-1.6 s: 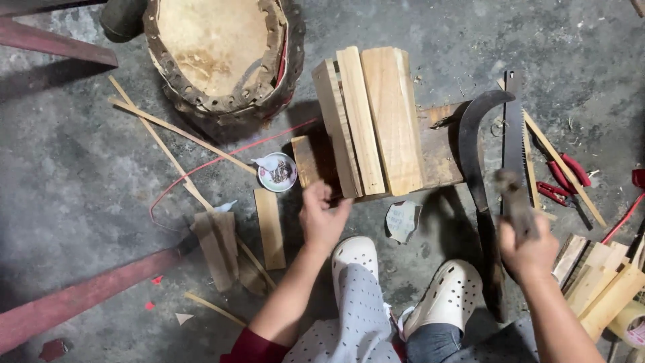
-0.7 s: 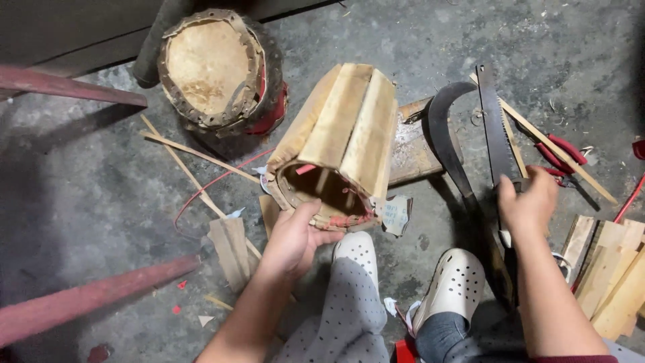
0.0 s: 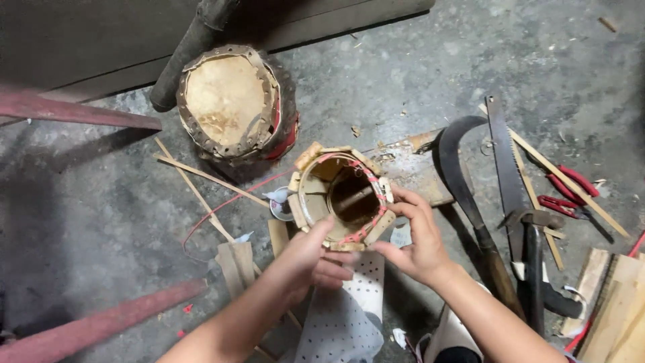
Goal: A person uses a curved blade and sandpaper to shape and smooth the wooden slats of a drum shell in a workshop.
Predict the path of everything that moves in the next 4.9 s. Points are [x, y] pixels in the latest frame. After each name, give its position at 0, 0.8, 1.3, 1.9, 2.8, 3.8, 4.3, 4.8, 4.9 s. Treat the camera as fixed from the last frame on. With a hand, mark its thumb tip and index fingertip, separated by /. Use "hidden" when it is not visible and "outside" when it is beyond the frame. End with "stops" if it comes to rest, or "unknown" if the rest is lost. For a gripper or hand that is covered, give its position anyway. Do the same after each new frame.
wooden slat drum shell: [341, 198] [339, 189] [338, 203] [367, 213] [355, 216] [355, 210] [359, 223] [376, 211] [373, 211]
left hand: [331, 218]/[351, 243] [357, 236]/[341, 226] [307, 230]/[302, 230] [298, 271]/[314, 236] [279, 231]/[297, 231] [290, 260]/[300, 258] [316, 278]/[305, 277] [311, 255]/[316, 221] [313, 245]/[317, 223]
right hand: [372, 248]/[391, 208] [404, 223]/[415, 196] [434, 218]/[431, 222] [448, 216]/[436, 208] [457, 244]/[427, 238] [439, 231]/[429, 229] [464, 200]/[426, 209] [458, 211]/[437, 208] [453, 215]/[431, 212]

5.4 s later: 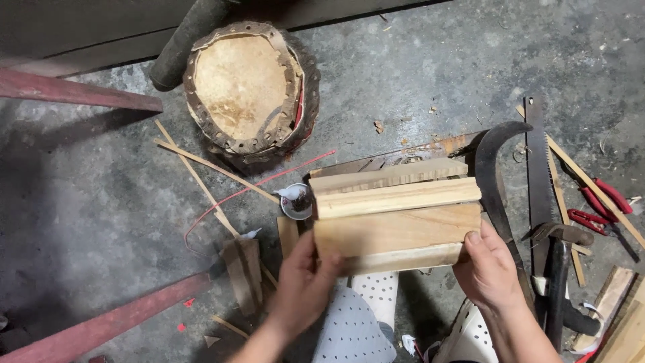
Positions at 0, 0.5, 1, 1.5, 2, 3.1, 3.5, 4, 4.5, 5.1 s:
wooden slat drum shell: [395, 217] [372, 246] [369, 248] [368, 220] [349, 214] [346, 212] [346, 212] [350, 202] stops
curved billhook blade: [502, 227] [502, 227] [502, 227] [502, 227] [502, 227] [501, 230] [501, 222] [408, 272] [414, 282] [418, 269]
left hand: [340, 258]/[342, 231] [395, 326]/[384, 292] [397, 326]/[381, 291] [365, 274]/[359, 247] [326, 236]/[325, 214] [325, 229]/[332, 239] [328, 214]/[345, 215] [308, 211]/[305, 190] [312, 214]/[321, 191] [309, 217]/[329, 207]
right hand: [469, 235]/[453, 210] [440, 230]/[423, 219] [437, 231]/[424, 228] [440, 212]/[424, 204] [444, 213]/[443, 223] [496, 226]/[529, 221] [479, 232]/[494, 206] [397, 275]/[389, 238] [397, 278]/[389, 251] [407, 271]/[398, 246]

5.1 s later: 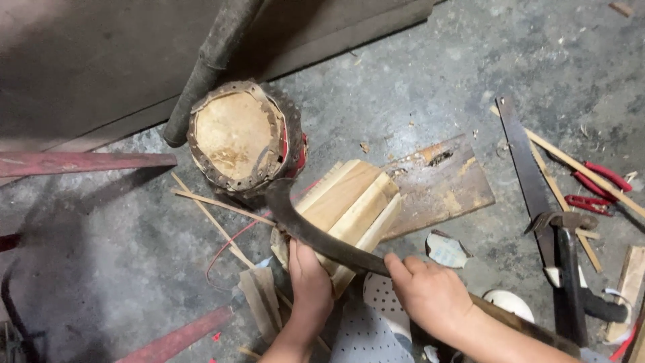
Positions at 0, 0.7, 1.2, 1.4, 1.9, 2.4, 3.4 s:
curved billhook blade: [377, 265] [380, 264] [380, 267] [378, 268] [373, 273] [387, 256] [377, 281]
left hand: [299, 237]/[319, 226] [298, 241]/[314, 218] [296, 238]/[313, 217] [298, 242]/[301, 231] [330, 265]/[324, 249] [319, 246]/[341, 235] [340, 280]/[335, 258]
right hand: [407, 278]/[394, 255] [413, 280]/[398, 256] [414, 285]/[398, 258] [403, 289]/[391, 267] [403, 290]/[387, 259] [412, 267]/[400, 246] [408, 292]/[393, 268]

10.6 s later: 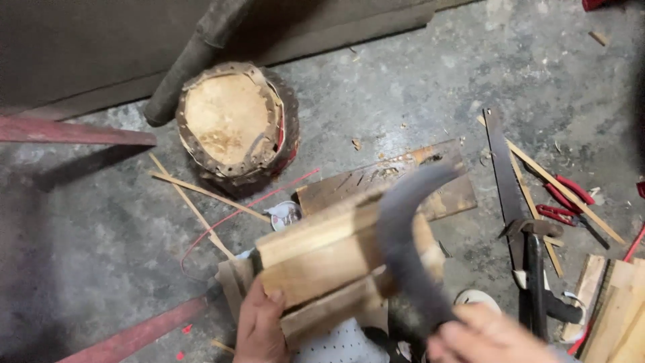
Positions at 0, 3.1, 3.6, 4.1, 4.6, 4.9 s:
wooden slat drum shell: [341, 267] [309, 218] [351, 240] [363, 242] [380, 228] [372, 234]
curved billhook blade: hidden [461, 286] [471, 317] stops
left hand: [282, 291]/[292, 264] [331, 279]/[310, 281] [329, 308]/[324, 280] unknown

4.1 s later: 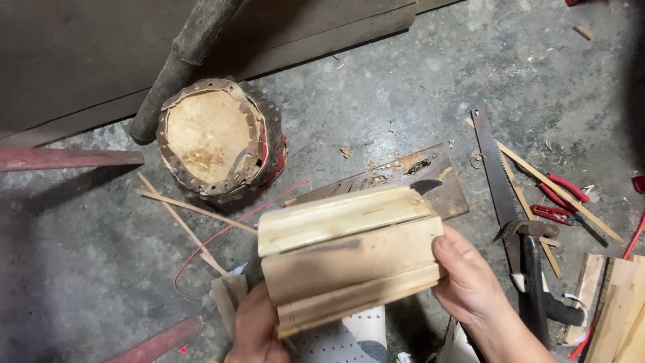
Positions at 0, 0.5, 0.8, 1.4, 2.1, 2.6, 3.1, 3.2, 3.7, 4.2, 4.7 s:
wooden slat drum shell: [353, 257] [369, 242] [360, 249] [353, 255] [317, 236] [305, 234] [310, 234] [300, 246] [313, 235] [310, 243] [311, 242]
curved billhook blade: [478, 335] [478, 335] [478, 335] [478, 335] [448, 278] [403, 280] [377, 277] [411, 248] [381, 302] [389, 287] [438, 268]
right hand: [438, 243]/[412, 222] [455, 258]/[437, 231] [452, 273]/[423, 228] [439, 246]/[419, 218] [432, 287]/[448, 261] [410, 310]/[414, 281] [376, 299]/[398, 284] [399, 275]/[417, 267] [382, 319]/[407, 294] [393, 316]/[411, 291] [429, 289]/[445, 267]

